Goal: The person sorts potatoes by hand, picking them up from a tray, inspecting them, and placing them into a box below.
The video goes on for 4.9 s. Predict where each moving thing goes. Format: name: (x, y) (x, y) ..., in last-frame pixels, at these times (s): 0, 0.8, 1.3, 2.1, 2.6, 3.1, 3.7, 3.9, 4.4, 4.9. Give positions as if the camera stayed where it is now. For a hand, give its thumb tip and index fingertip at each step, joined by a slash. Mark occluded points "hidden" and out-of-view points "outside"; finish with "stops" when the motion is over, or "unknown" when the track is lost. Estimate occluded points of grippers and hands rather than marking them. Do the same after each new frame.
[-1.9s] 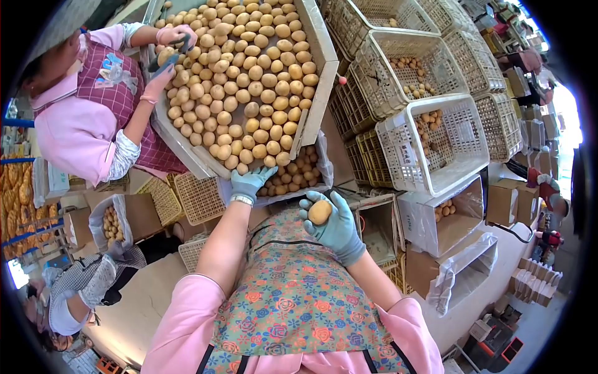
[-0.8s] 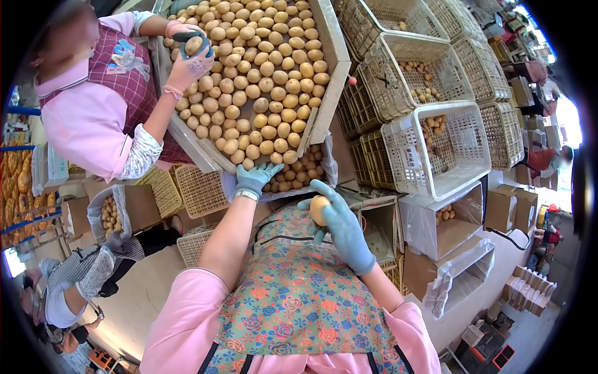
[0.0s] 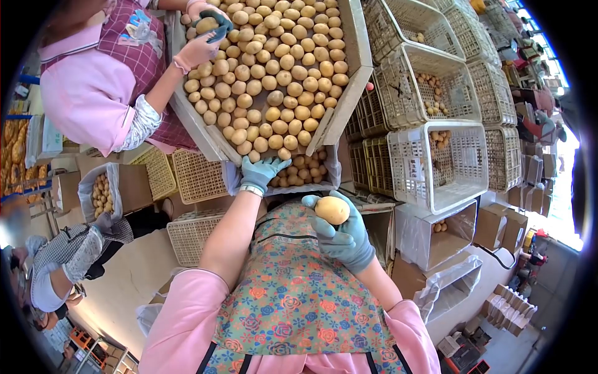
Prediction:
oval yellow potato: (332, 210) (305, 205) hidden hidden hidden hidden hidden hidden hidden hidden
oval tan potato: hidden hidden hidden hidden hidden hidden hidden (279, 90) (278, 140) (330, 167)
round brownish potato: hidden hidden hidden hidden hidden hidden hidden hidden (293, 154) (336, 191)
left hand: (246, 149)/(268, 143) (245, 152)/(268, 147) (244, 155)/(264, 144) (246, 160)/(259, 148) (245, 155)/(264, 145) (251, 157)/(265, 148) (249, 153)/(266, 148) (250, 152)/(268, 146) (257, 147)/(277, 141) (258, 154)/(270, 141)
right hand: (337, 193)/(306, 198) (308, 198)/(295, 185) (279, 161)/(276, 148) (246, 150)/(237, 137) (267, 112)/(276, 95) (283, 128)/(283, 111) (280, 89)/(278, 85) (281, 97)/(279, 84) (306, 134)/(280, 130) (345, 166)/(318, 164)

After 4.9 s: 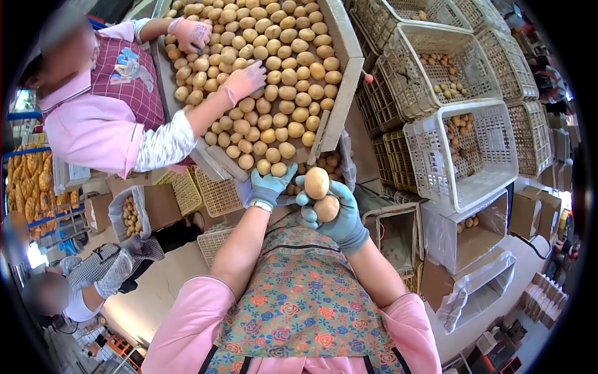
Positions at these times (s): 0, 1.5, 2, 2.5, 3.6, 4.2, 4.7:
round tan potato: hidden hidden hidden (328, 110) (328, 110) (305, 113) (310, 122)
left hand: (266, 167)/(275, 153) (254, 168)/(269, 157) (257, 172)/(269, 162) (251, 169)/(266, 158) (252, 161)/(268, 149) stops
right hand: (334, 179)/(303, 181) (362, 185)/(358, 175) (282, 175)/(270, 160) (272, 173)/(263, 160) (371, 90)/(375, 83) (312, 110)/(312, 108) (315, 120)/(314, 119)

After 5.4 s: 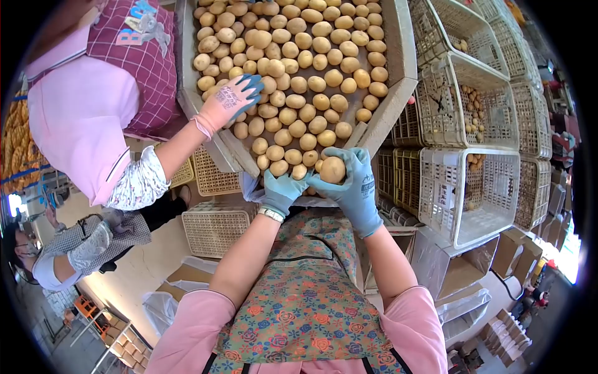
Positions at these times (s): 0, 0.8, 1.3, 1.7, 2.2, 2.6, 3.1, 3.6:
round tan potato: (333, 169) (313, 226) (480, 2) hidden hidden hidden hidden hidden
left hand: (271, 158)/(293, 147) (302, 172)/(299, 149) (268, 160)/(295, 148) (269, 161)/(293, 150) (268, 162)/(294, 150) (267, 164)/(289, 154) (264, 168)/(284, 156) (260, 168)/(287, 158)
right hand: (311, 182)/(331, 152) (315, 215)/(304, 212) (447, 61)/(439, 57) (331, 132)/(326, 120) (397, 109)/(407, 95) (272, 176)/(261, 162) (270, 172)/(276, 146) (267, 138)/(267, 128)

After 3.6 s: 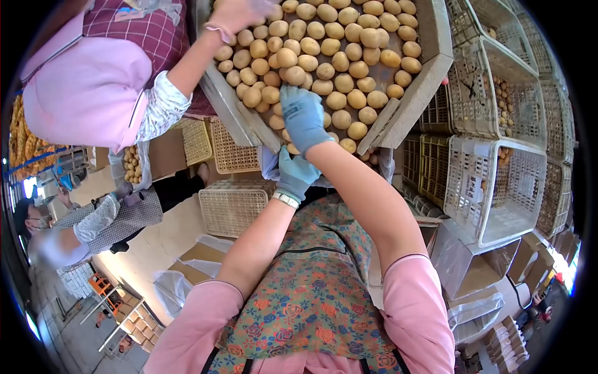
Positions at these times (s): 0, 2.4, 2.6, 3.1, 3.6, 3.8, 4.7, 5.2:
left hand: (281, 142)/(310, 133) (293, 143)/(310, 132) (284, 142)/(307, 133) (286, 139)/(307, 129) (291, 130)/(311, 123) (299, 131)/(323, 135) (300, 130)/(320, 126) (284, 141)/(303, 135)
right hand: (289, 109)/(289, 99) (321, 139)/(320, 119) (302, 141)/(304, 117) (324, 134)/(325, 114) (345, 217)/(347, 210) (339, 190)/(340, 184) (330, 212)/(329, 204) (314, 142)/(306, 120)

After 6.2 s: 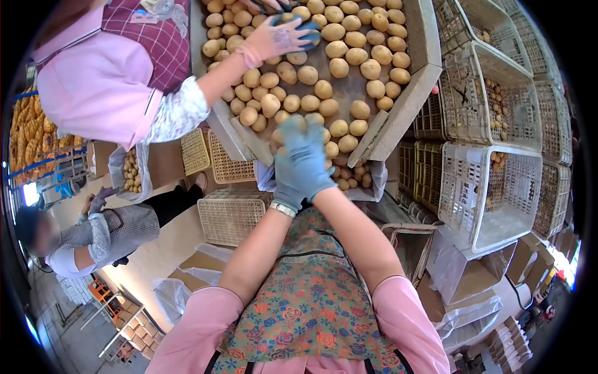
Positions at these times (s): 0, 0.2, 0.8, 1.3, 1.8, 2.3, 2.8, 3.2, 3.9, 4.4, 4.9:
small tan potato: hidden hidden (307, 161) (307, 161) (307, 162) (388, 218) hidden hidden hidden hidden hidden
left hand: (283, 152)/(308, 141) (294, 149)/(310, 137) (279, 154)/(302, 144) (278, 154)/(301, 144) (277, 157)/(299, 148) (277, 156)/(305, 148) (277, 156)/(301, 149) (286, 154)/(311, 149) (278, 159)/(296, 147) (281, 150)/(305, 139) (283, 150)/(306, 139)
right hand: (284, 155)/(285, 139) (256, 222)/(249, 211) (319, 136)/(316, 115) (324, 156)/(326, 137) (299, 170)/(317, 153) (384, 223)/(394, 215) (291, 158)/(305, 139) (393, 234)/(404, 227) (305, 165)/(299, 153) (331, 140)/(330, 131) (380, 227)/(382, 218)

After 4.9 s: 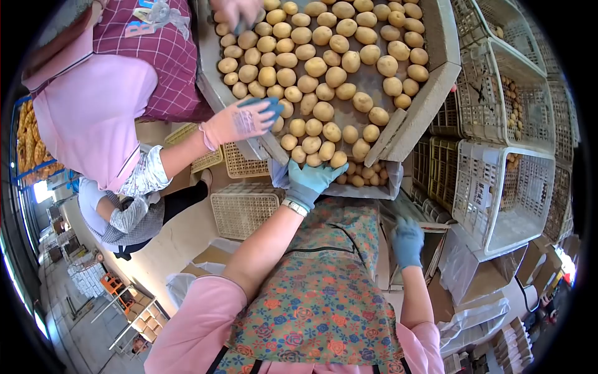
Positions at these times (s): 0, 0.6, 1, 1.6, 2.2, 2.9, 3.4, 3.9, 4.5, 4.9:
oblong tan potato: hidden hidden hidden hidden hidden hidden hidden (329, 137) (385, 220) (408, 239)
oval yellow potato: hidden hidden hidden hidden hidden hidden hidden (337, 162) (374, 242) (396, 257)
left hand: (298, 148)/(322, 137) (291, 153)/(312, 141) (295, 150)/(320, 141) (294, 157)/(318, 141) (323, 168)/(324, 148) (288, 156)/(312, 145) (292, 156)/(315, 146) (303, 157)/(316, 139) (334, 164)/(326, 140) (311, 145)/(323, 133)
right hand: (395, 226)/(397, 217) (311, 160)/(307, 150) (398, 229)/(406, 226) (325, 135)/(325, 115) (342, 192)/(331, 175) (303, 117)/(305, 110) (307, 110)/(307, 107) (333, 146)/(330, 130) (418, 219)/(386, 200) (423, 236)/(404, 217)

